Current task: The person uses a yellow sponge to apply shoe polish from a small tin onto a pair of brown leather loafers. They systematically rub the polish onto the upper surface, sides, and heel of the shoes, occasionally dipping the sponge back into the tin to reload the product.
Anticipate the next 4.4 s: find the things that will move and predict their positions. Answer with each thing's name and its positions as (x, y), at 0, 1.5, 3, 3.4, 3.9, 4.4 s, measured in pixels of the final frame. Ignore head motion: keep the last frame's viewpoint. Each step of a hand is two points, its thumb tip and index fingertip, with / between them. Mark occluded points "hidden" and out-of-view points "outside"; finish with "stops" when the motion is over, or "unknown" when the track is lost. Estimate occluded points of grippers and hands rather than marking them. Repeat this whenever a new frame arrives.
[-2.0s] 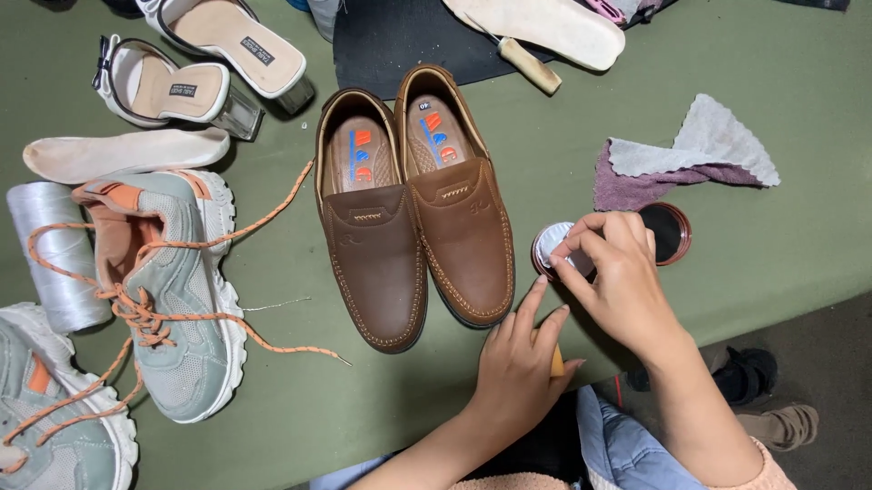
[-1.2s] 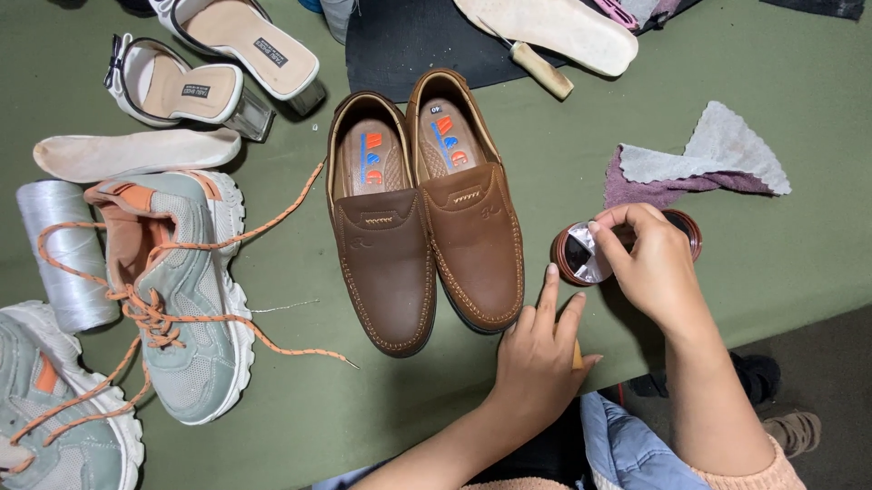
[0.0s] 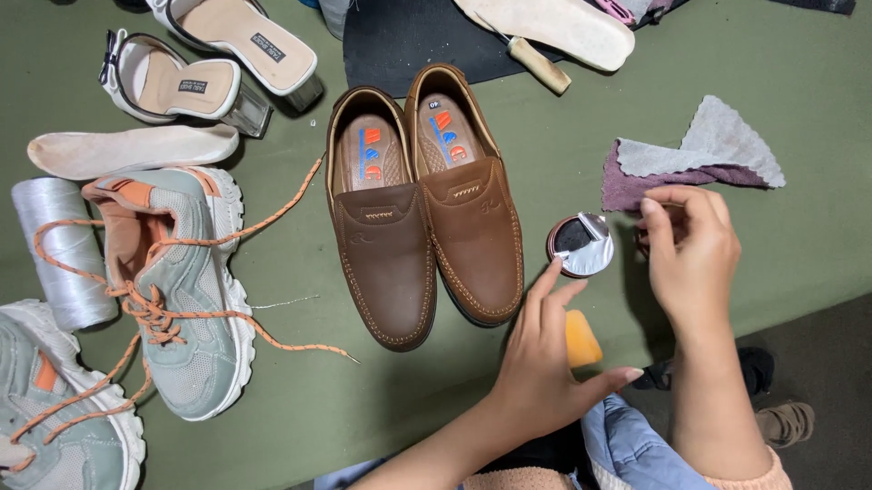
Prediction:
yellow sponge: (580, 339) (613, 245) (574, 233) (494, 254) (492, 250) (499, 222)
left hand: (634, 375)/(580, 284) (586, 363)/(585, 318) (498, 331)/(490, 307) stops
right hand: (652, 202)/(651, 201) (614, 244)/(621, 235) (579, 237)/(582, 244) (511, 258)/(512, 260) (506, 256)/(511, 254) (510, 227)/(515, 232)

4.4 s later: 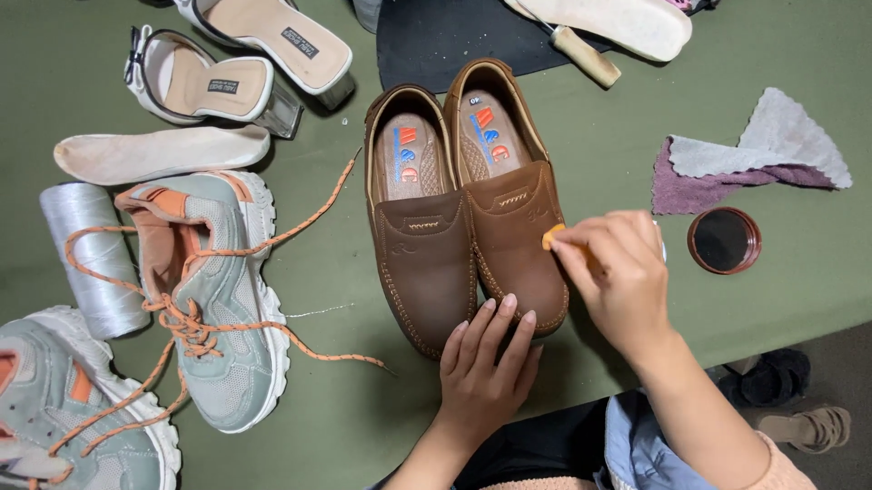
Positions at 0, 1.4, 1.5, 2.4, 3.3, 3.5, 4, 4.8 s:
yellow sponge: (556, 238) (611, 347) (590, 355) (602, 343) (640, 240) (635, 241) (640, 241) (627, 252)
darker brown leather loafer: (422, 226) (393, 217) (396, 219) (387, 215) stops
left hand: (535, 345)/(531, 317) (420, 329)/(398, 292) (436, 318)/(366, 286) (574, 320)/(479, 269) (516, 316)/(458, 257) (513, 317)/(458, 259) (529, 319)/(452, 274) (626, 288)/(586, 238)
right hand: (556, 237)/(562, 242) (590, 348)/(590, 342) (574, 358)/(570, 342) (586, 358)/(581, 305) (624, 255)/(636, 210) (627, 241)/(635, 232) (628, 235)/(639, 233) (619, 251)/(620, 247)

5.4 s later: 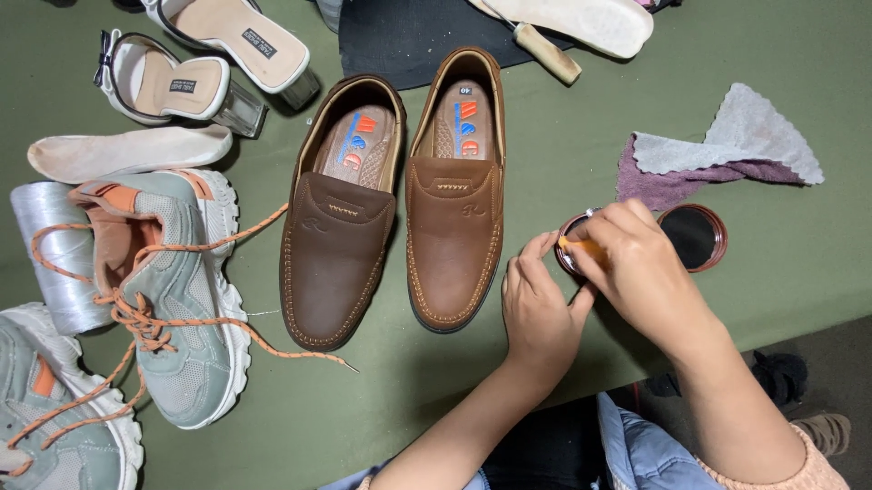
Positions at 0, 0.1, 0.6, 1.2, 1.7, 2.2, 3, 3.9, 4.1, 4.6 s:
yellow sponge: (580, 248) (593, 236) (628, 284) (509, 281) (485, 280) (480, 280) (492, 281) (497, 295) (510, 249) (508, 247)
left hand: (592, 284)/(546, 237) (593, 286)/(545, 236) (573, 341)/(554, 313) (478, 313)/(405, 275) stops
right hand: (576, 249)/(577, 245) (588, 233)/(587, 232) (635, 268)/(611, 262) (494, 276)/(494, 269) (475, 283)/(475, 274) (469, 281)/(475, 271) (474, 279)/(481, 271) (476, 294)/(482, 284) (489, 239)/(497, 235) (493, 240)/(500, 234)

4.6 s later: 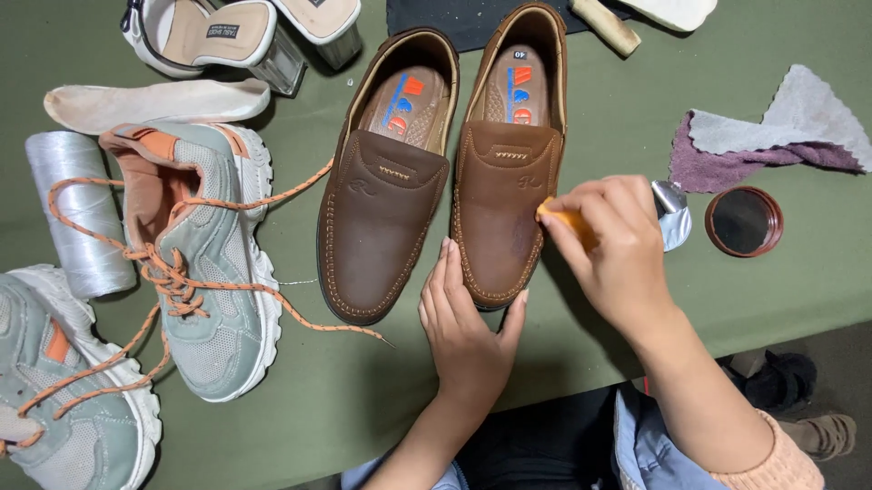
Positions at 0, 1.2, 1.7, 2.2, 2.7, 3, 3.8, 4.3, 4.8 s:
yellow sponge: (564, 220) (534, 230) (547, 219) (548, 198) (545, 208) (517, 240) (524, 256) (540, 248) (553, 211)
right hand: (548, 212)/(555, 206) (521, 232)/(529, 228) (533, 216)/(542, 208) (534, 191)/(542, 187) (527, 200)/(532, 195) (516, 247)/(517, 234) (509, 258)/(508, 247) (516, 248)/(522, 239) (530, 203)/(537, 195)

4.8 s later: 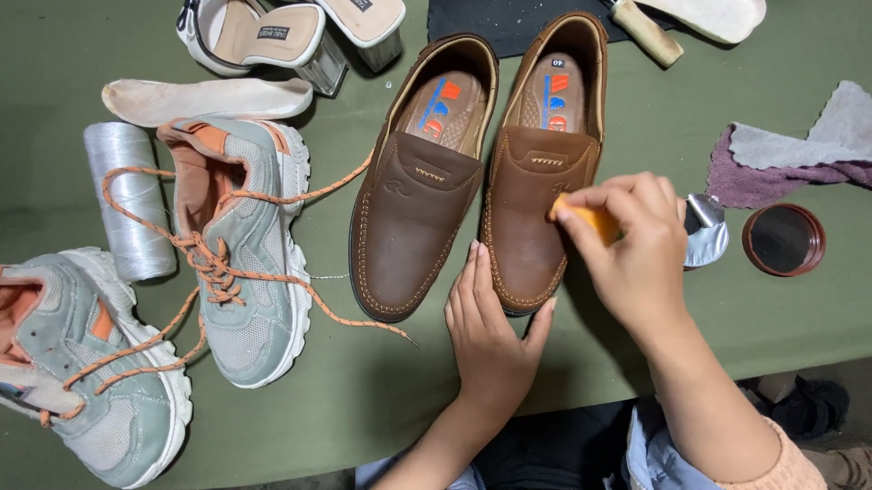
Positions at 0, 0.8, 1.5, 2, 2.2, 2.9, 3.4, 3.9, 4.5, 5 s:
yellow sponge: (586, 219) (664, 325) (612, 325) (624, 347) (627, 349) (636, 343) (626, 346) (612, 349) stops
lighter brown leather loafer: (545, 165) (543, 169) (543, 169) (543, 169) (543, 169) (543, 169) (543, 169) (543, 169) (547, 166) (521, 145)
darker brown leather loafer: (425, 177) (425, 177) (418, 168) (375, 114) (314, 97) outside outside outside stops
left hand: (548, 296)/(481, 252) (512, 309)/(457, 254) (446, 246)/(346, 183) (366, 227)/(384, 189) (289, 202)/(327, 157) outside outside outside (571, 192)/(550, 127) (547, 145)/(515, 135)
right hand: (561, 210)/(569, 203) (635, 312)/(644, 303) (595, 313)/(597, 302) (610, 318)/(610, 310) (615, 318)/(611, 312) (639, 344)/(633, 335) (670, 332)/(619, 328) (624, 271)/(623, 266) (644, 284)/(614, 283) (642, 250)/(618, 281)

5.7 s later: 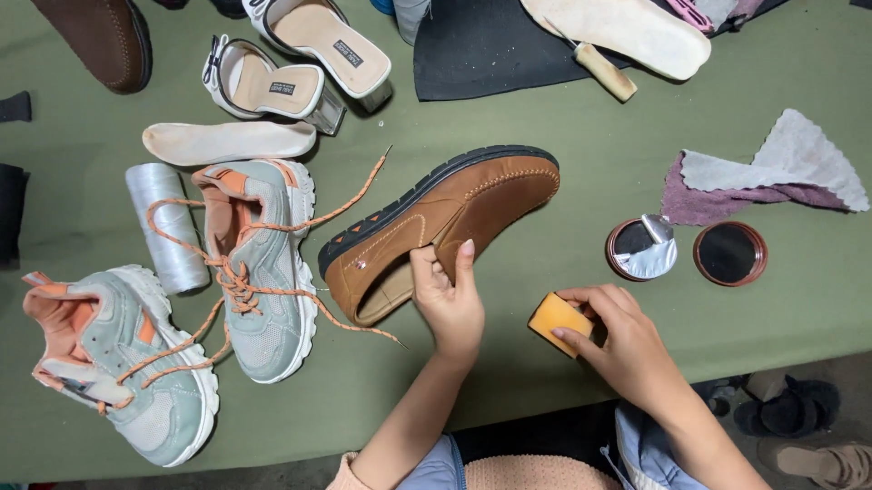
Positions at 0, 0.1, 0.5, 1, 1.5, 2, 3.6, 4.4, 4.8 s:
yellow sponge: (560, 324) (560, 325) (561, 324) (599, 343) (585, 353) (585, 356) (843, 315) (660, 237) (645, 233)
lighter brown leather loafer: (439, 227) (439, 228) (444, 240) (446, 250) stops
left hand: (463, 247)/(450, 268) (462, 245)/(451, 239) (488, 240)/(462, 227) (483, 256)/(467, 238) (477, 299)/(469, 284) (520, 380)/(518, 370) outside (654, 301)/(602, 222) (648, 273)/(597, 217)
right hand: (558, 333)/(559, 299) (556, 338)/(559, 300) (548, 342)/(557, 298) (608, 339)/(592, 300) (618, 334)/(574, 312) (620, 323)/(567, 311) (861, 311)/(844, 284) (648, 232)/(657, 217) (644, 251)/(650, 217)

